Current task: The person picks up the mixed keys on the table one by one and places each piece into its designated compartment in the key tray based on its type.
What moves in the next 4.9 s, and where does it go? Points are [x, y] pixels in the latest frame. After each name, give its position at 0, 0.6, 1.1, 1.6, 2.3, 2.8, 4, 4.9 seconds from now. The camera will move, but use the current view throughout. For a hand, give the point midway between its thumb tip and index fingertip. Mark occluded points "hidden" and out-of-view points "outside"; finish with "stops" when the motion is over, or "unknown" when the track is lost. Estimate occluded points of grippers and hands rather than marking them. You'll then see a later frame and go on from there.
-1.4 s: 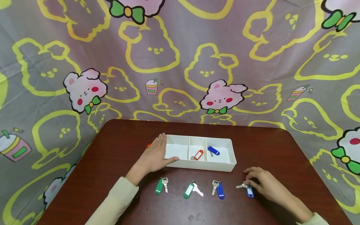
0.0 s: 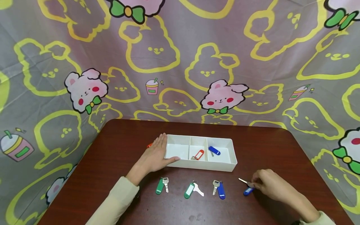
key with blue tag: [247, 188] [246, 183] [244, 175] [243, 169] [239, 162] [232, 157] [224, 147] [220, 143]
right hand: [251, 188] [246, 178] [245, 172] [244, 166] [240, 160] [234, 153] [225, 143] [220, 139]

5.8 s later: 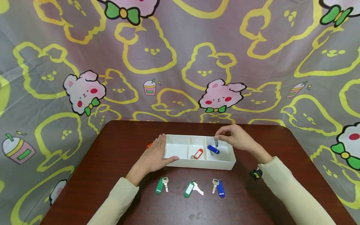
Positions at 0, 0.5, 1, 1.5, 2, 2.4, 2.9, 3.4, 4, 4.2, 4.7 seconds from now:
right hand: [216, 139] [215, 140] [215, 142] [213, 142] [214, 143] [216, 145] [217, 149] [219, 152] [219, 160] [219, 163] [221, 174]

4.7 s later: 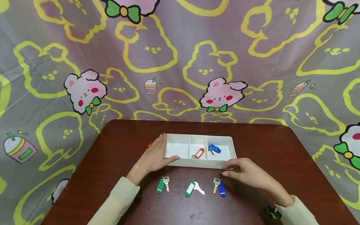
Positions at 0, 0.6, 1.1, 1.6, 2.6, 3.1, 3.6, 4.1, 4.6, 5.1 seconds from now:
key with blue tag: [220, 187] [220, 187] [220, 187] [220, 187] [220, 187] [220, 187] [218, 188] [218, 180] [219, 175] [219, 169]
right hand: [222, 173] [218, 183] [220, 180] [221, 180] [222, 182] [222, 182] [222, 182] [220, 176] [221, 172] [223, 166]

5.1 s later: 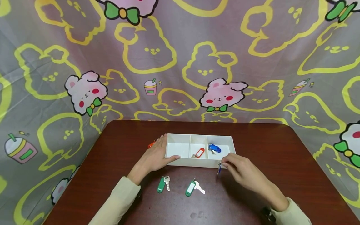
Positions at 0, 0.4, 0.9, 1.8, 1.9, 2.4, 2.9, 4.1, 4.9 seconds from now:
key with blue tag: [219, 169] [218, 165] [218, 159] [217, 149] [217, 148] [219, 145] [217, 144] [213, 143] [213, 145]
right hand: [223, 166] [221, 162] [220, 157] [220, 146] [220, 145] [221, 142] [220, 140] [216, 138] [214, 141]

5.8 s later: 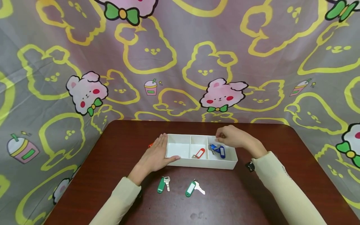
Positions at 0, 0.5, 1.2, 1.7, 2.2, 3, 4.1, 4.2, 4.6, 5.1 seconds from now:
left hand: [173, 146] [172, 146] [172, 147] [170, 151] [174, 159] [185, 170] [197, 181] stops
right hand: [216, 141] [218, 143] [220, 145] [222, 144] [223, 146] stops

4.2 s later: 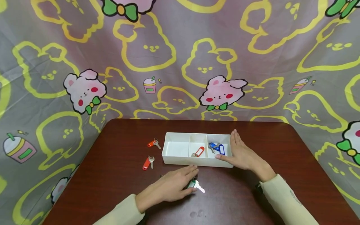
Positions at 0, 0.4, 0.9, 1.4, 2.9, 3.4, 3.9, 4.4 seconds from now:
left hand: [197, 179] [198, 179] [199, 178] [198, 180] [195, 182] [190, 182] [195, 183] [196, 180]

